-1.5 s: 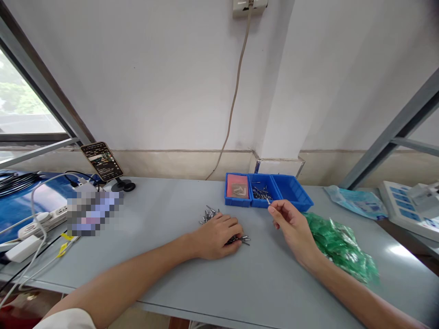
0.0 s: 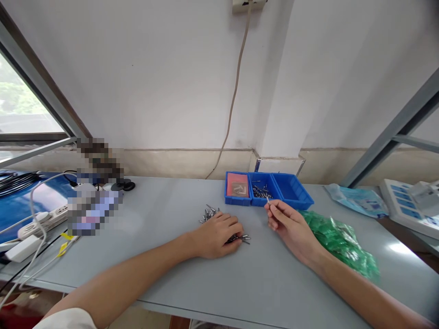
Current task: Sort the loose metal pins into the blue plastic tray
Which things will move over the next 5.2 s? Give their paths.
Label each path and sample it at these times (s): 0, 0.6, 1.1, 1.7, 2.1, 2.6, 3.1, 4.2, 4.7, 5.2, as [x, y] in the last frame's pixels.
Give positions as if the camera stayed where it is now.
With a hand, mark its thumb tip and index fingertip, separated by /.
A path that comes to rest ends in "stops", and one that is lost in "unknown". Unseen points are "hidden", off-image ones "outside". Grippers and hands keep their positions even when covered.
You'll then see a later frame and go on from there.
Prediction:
small silver metal pin: [268, 203] [263, 209] [263, 206] [262, 206] [261, 207] [266, 207] [270, 205] [268, 203] stops
right hand: [271, 204]/[268, 209] [264, 211]/[268, 215] [265, 210]/[265, 213] [266, 210]/[262, 215] [264, 210]/[260, 217] [267, 208]/[265, 213] [269, 207]/[271, 211] [271, 205]/[265, 210] [269, 207]/[267, 207] [270, 205]/[266, 212]

